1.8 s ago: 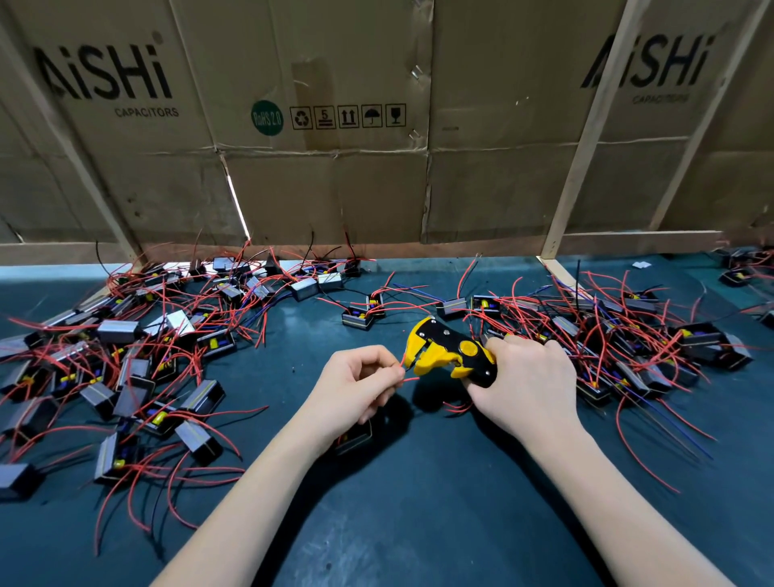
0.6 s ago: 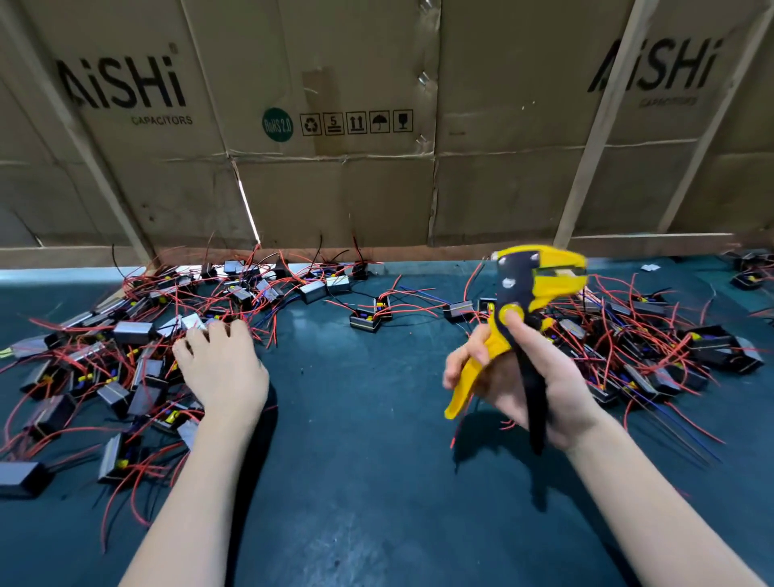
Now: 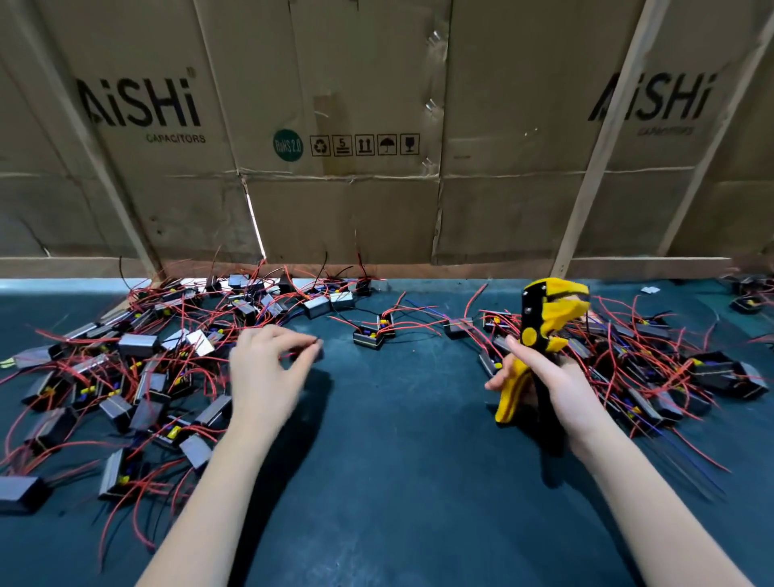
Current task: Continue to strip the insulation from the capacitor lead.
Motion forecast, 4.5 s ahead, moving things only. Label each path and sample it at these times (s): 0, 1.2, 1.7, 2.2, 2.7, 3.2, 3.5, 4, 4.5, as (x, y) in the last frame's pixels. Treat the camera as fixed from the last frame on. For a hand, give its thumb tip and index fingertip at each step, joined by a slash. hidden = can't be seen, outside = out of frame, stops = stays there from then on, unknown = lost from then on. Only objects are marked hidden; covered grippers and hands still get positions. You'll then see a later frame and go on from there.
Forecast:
yellow and black wire stripper: (535, 339) (467, 367) (463, 370) (472, 366) (465, 364) (461, 369) (492, 348) stops
black capacitor with wire leads: (302, 349) (400, 417) (401, 418) (402, 418) (403, 417) (403, 417) (400, 415) (475, 369) (475, 369)
left hand: (322, 353)/(323, 350) (406, 396)/(403, 393) (407, 398)/(403, 397) (409, 400)/(407, 399) (409, 395)/(410, 402) (413, 395)/(414, 402) (406, 390)/(403, 391) (289, 365)/(255, 340) (220, 343)/(191, 328)
right hand: (492, 350)/(497, 373) (478, 397)/(515, 374) (476, 400)/(508, 391) (482, 391)/(516, 378) (478, 392)/(509, 366) (469, 395)/(502, 395) (490, 372)/(530, 366) (498, 368)/(534, 360) (492, 370)/(526, 372)

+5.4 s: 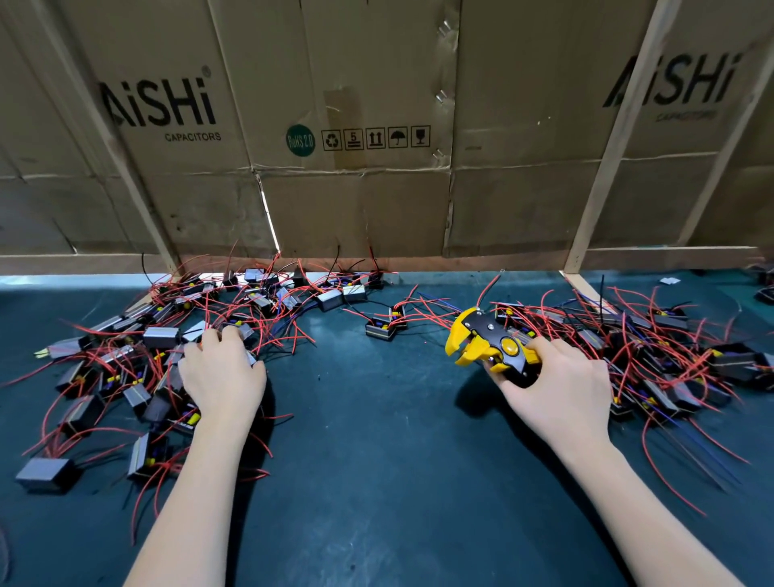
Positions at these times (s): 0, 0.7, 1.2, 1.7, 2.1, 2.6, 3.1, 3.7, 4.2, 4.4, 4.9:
yellow and black wire stripper: (498, 345) (506, 340) (514, 336) (510, 338) (508, 342) (499, 343) (494, 346) (489, 348) (491, 351) (506, 341) (493, 356)
black capacitor with wire leads: hidden (354, 315) (388, 390) (394, 381) (396, 385) (398, 389) (405, 392) (408, 394) (407, 397) (401, 392) (387, 383)
left hand: (254, 367)/(231, 346) (380, 332)/(353, 311) (407, 394)/(400, 382) (420, 378)/(416, 359) (424, 373)/(426, 375) (419, 379)/(422, 385) (431, 376)/(423, 393) (431, 382)/(417, 401) (432, 381)/(418, 401) (431, 380)/(422, 402) (424, 382)/(414, 393)
right hand: (491, 368)/(528, 372) (494, 360)/(526, 365) (499, 352)/(533, 365) (497, 356)/(535, 369) (509, 368)/(550, 359) (504, 367)/(543, 357) (498, 371)/(535, 359) (499, 364)/(531, 364) (500, 375)/(531, 379) (512, 369)/(546, 361) (507, 386)/(534, 366)

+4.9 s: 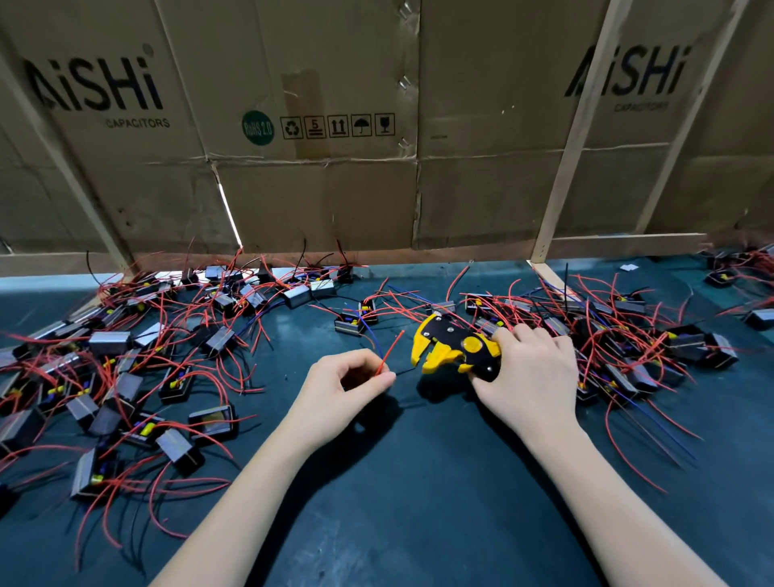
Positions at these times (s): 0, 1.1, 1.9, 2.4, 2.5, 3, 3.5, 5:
yellow and black wire stripper: (463, 347) (497, 324) (472, 337) (507, 322) (500, 328) (501, 332) (488, 323) (460, 346)
black capacitor with wire leads: (356, 380) (429, 369) hidden hidden hidden hidden hidden hidden
black capacitor with wire leads: (219, 340) (219, 340) (244, 343) (375, 377) (374, 380) (374, 380) (375, 382) hidden
black capacitor with wire leads: hidden hidden hidden (233, 348) (233, 348) (241, 329) (215, 360) (215, 360)
left hand: (393, 377)/(383, 389) (407, 379)/(410, 336) (246, 348)/(232, 344) (363, 360)/(344, 360) (343, 354)/(321, 342) (261, 312)/(255, 290) (384, 376)/(389, 360) (386, 380)/(386, 405)
right hand: (477, 376)/(503, 356) (494, 348)/(527, 345) (463, 312)/(452, 336) (477, 313)/(469, 342) (468, 322)/(458, 347) (455, 362)/(452, 353) (447, 344)/(474, 363) (467, 368)/(502, 366)

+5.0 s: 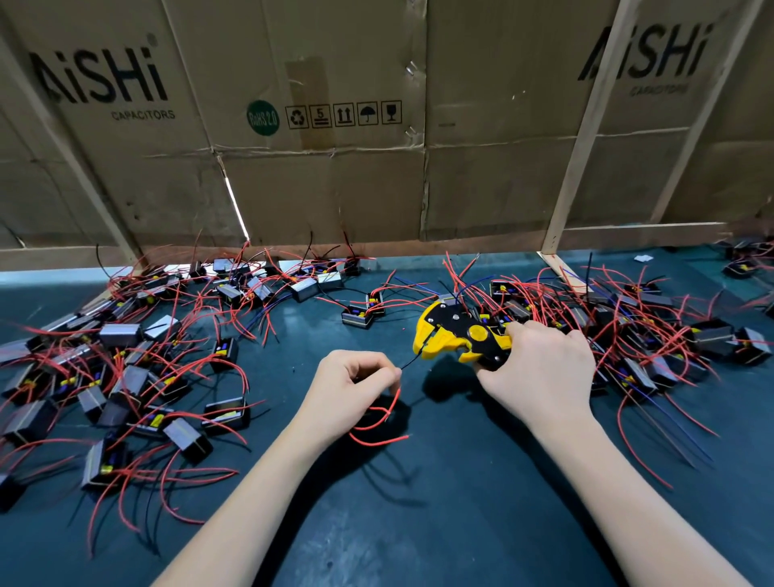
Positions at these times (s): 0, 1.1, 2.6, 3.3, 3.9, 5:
yellow and black wire stripper: (468, 338) (492, 324) (468, 334) (465, 339) (494, 323) (520, 319)
black capacitor with wire leads: hidden (379, 416) (366, 418) (366, 429) (356, 426) (459, 314)
left hand: (394, 372)/(393, 397) (400, 433)/(414, 402) (396, 365)/(399, 375) (397, 375)/(399, 386) (370, 355)/(371, 357) (283, 349)/(277, 327)
right hand: (476, 361)/(511, 358) (487, 349)/(525, 347) (475, 363)/(511, 343) (475, 366)/(506, 360) (492, 346)/(529, 346) (499, 300)/(488, 336)

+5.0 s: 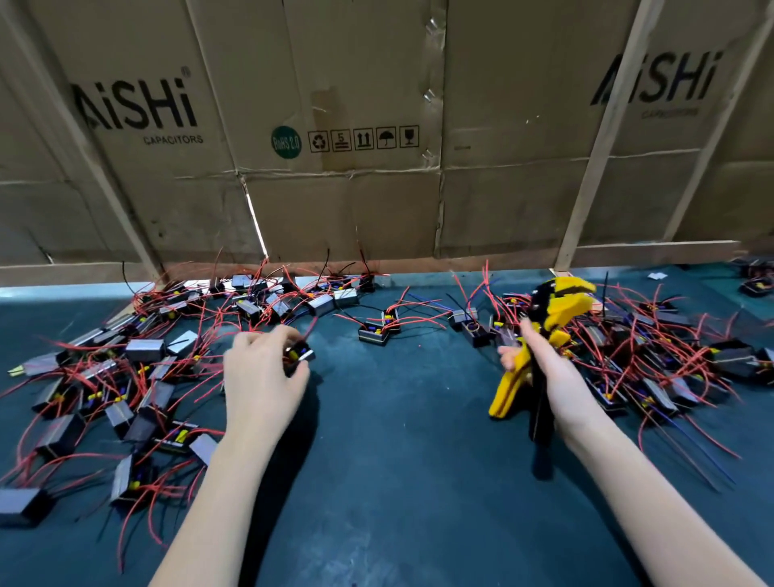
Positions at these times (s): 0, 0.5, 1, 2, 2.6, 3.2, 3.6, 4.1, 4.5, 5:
yellow and black wire stripper: (539, 339) (536, 327) (500, 355) (490, 352) (479, 364) (482, 361) (479, 364) (473, 366) (470, 369) (467, 372)
black capacitor with wire leads: (296, 355) (381, 397) (377, 387) (410, 419) (410, 435) (412, 411) (395, 397) (399, 400) hidden hidden
left hand: (304, 365)/(298, 344) (408, 391)/(397, 381) (401, 380)/(402, 381) (422, 384)/(421, 393) (427, 409)/(428, 399) (432, 410)/(433, 415) (416, 384)/(416, 388) (421, 377)/(423, 392) (419, 386)/(419, 402) (417, 393)/(415, 406)
right hand: (518, 321)/(507, 356) (514, 326)/(524, 341) (454, 391)/(458, 385) (482, 368)/(525, 372) (475, 381)/(518, 376) (479, 378)/(520, 374) (479, 384)/(519, 376) (474, 385)/(516, 375) (473, 389)/(510, 384) (474, 390)/(508, 388)

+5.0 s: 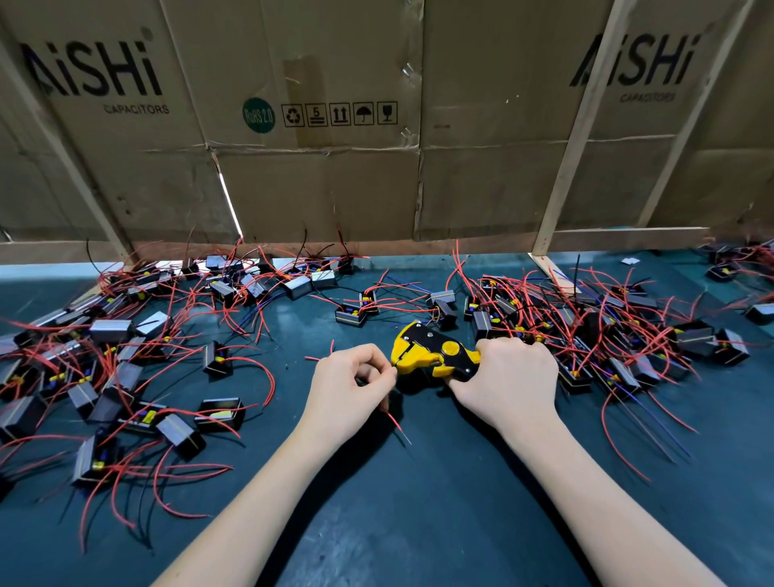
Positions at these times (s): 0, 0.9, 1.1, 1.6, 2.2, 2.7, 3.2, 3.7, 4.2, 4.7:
yellow and black wire stripper: (441, 352) (458, 347) (451, 348) (448, 350) (443, 352) (479, 319) (509, 310) (520, 322) (463, 335) (478, 330)
black capacitor with wire leads: (216, 359) (216, 359) (216, 359) (216, 359) (216, 359) (216, 359) (216, 359) (276, 359) (353, 358) (367, 391)
black capacitor with wire leads: hidden hidden hidden hidden hidden (378, 391) (453, 325) (453, 325) hidden hidden
left hand: (390, 372)/(388, 385) (392, 375)/(390, 376) (392, 372)/(391, 372) (398, 370)/(395, 374) (394, 373)/(392, 372) (391, 356)/(387, 348) (287, 332)/(280, 306) (226, 353)/(222, 336) (358, 338)/(363, 336) (389, 355)/(391, 366)
right hand: (448, 370)/(481, 368) (461, 370)/(498, 355) (454, 373)/(491, 356) (453, 374)/(489, 364) (446, 364)/(483, 368) (467, 334)/(504, 350) (485, 302)/(469, 350) (491, 306)/(478, 342) (429, 372)/(430, 376) (473, 353)/(509, 349)

